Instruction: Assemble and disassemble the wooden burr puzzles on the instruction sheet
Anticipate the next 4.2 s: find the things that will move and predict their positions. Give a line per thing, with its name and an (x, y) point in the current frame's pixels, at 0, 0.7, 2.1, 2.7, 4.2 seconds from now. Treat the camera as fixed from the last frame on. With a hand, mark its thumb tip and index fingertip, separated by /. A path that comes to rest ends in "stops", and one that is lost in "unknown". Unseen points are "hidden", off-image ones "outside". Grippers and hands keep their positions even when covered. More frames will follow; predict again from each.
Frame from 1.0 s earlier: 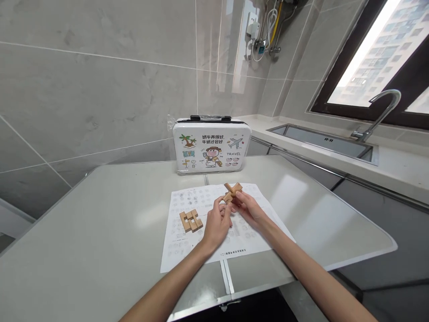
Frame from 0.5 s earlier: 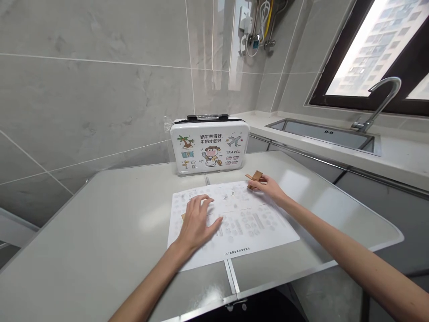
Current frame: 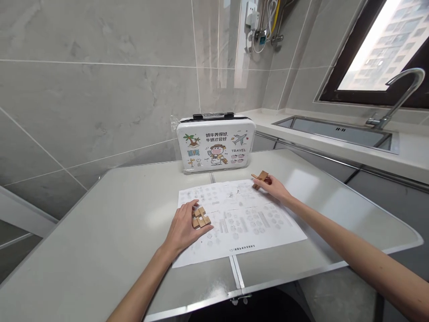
light wooden burr puzzle: (200, 217) (210, 221) (223, 215) (220, 214) (217, 206)
left hand: (210, 226)/(200, 202) (219, 233)/(212, 208) (225, 224)/(218, 203) (226, 226)/(220, 205) (224, 217)/(214, 198)
right hand: (255, 180)/(260, 177) (274, 176)/(275, 175) (239, 209)/(227, 203) (228, 210)/(224, 208) (233, 209)/(226, 204)

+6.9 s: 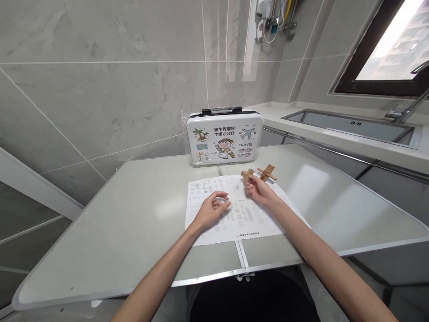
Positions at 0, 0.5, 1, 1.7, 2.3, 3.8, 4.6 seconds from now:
left hand: (232, 203)/(229, 197) (232, 202)/(229, 200) (232, 202)/(229, 200) (226, 195)/(225, 199) stops

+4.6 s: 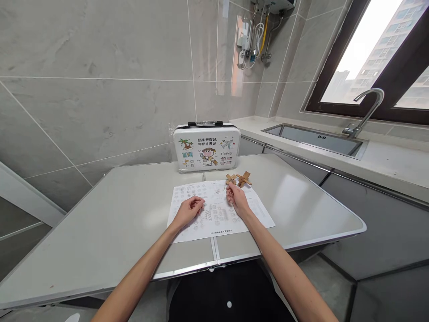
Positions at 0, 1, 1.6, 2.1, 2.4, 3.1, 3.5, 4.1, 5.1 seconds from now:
dark wooden cross puzzle: (244, 179) (246, 175) (207, 200) (206, 203) stops
left hand: (205, 201)/(204, 205) (205, 202)/(205, 205) (213, 215)/(205, 190) (213, 215)/(207, 194) (214, 216)/(208, 196) (215, 216)/(209, 195) (213, 211)/(207, 192) stops
right hand: (230, 181)/(228, 190) (248, 177)/(246, 184) (214, 198)/(214, 210) (211, 198)/(219, 206) (212, 199)/(215, 205) (213, 198)/(216, 202) (213, 198)/(216, 201) (212, 202)/(210, 199) (213, 199)/(208, 202)

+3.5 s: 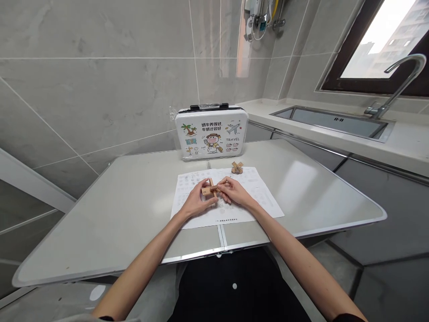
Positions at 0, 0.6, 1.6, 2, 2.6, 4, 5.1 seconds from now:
dark wooden cross puzzle: (211, 190) (210, 189) (210, 191) (215, 195) (218, 187) (219, 188) (222, 186)
dark slotted wooden puzzle piece: hidden hidden hidden hidden (209, 186) (195, 185) (195, 185)
left hand: (217, 199)/(211, 180) (216, 200)/(210, 180) (216, 201)/(210, 178) (219, 208)/(217, 179) (217, 200)/(209, 178) (212, 196)/(213, 189) (211, 197)/(216, 197)

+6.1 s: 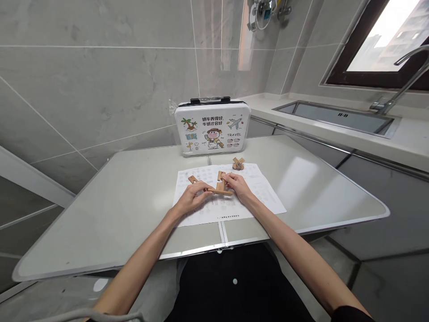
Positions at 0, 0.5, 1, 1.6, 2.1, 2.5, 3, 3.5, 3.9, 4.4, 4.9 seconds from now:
dark wooden cross puzzle: (221, 182) (222, 181) (226, 177) (221, 184) (221, 184) (222, 184) (221, 185) (215, 194) (208, 189) (192, 182) (193, 182)
dark slotted wooden puzzle piece: (193, 180) (193, 180) (193, 180) (193, 180) (193, 180) (200, 183) (204, 186) hidden hidden hidden hidden
dark notched wooden puzzle piece: (219, 191) (220, 191) (227, 206) (191, 188) (191, 188) (191, 187) (196, 189) hidden hidden hidden hidden
left hand: (212, 192)/(214, 192) (213, 192)/(215, 191) (217, 197)/(220, 198) (186, 176)/(187, 183) (186, 180)/(185, 188) (194, 180)/(189, 180) (208, 195)/(200, 177) (220, 206)/(217, 183) (213, 196)/(207, 179) (198, 185)/(191, 177) (199, 184)/(193, 174)
right hand: (222, 175)/(223, 183) (222, 174)/(225, 182) (226, 170)/(229, 179) (220, 174)/(225, 182) (219, 176)/(224, 182) (220, 176)/(224, 182) (219, 177)/(222, 184) (216, 185)/(220, 190) (216, 185)/(220, 189) (219, 183)/(221, 189) (224, 176)/(225, 179)

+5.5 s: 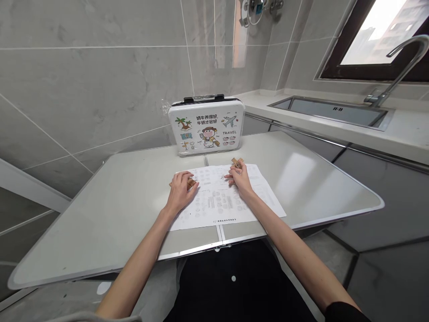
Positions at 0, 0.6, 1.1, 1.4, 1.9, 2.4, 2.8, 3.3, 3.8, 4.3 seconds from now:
dark wooden cross puzzle: (190, 183) (178, 183) stops
light wooden burr puzzle: (237, 165) (210, 174) (205, 187) (207, 189) (204, 185) (203, 185) (200, 181) (206, 182) stops
left hand: (197, 184)/(195, 177) (204, 186)/(201, 176) (209, 195)/(207, 181) (210, 199)/(207, 183) (211, 193)/(203, 183) (210, 192)/(202, 181) (202, 181)/(196, 174) (208, 188)/(203, 177) (210, 192)/(207, 180) (209, 193)/(200, 183)
right hand: (230, 171)/(237, 161) (216, 174)/(216, 176) (210, 192)/(208, 194) (209, 196)/(211, 191) (210, 191)/(208, 183) (209, 186)/(209, 184) (210, 184)/(211, 183) (215, 184)/(217, 183) (210, 187)/(208, 185) (219, 177)/(221, 177)

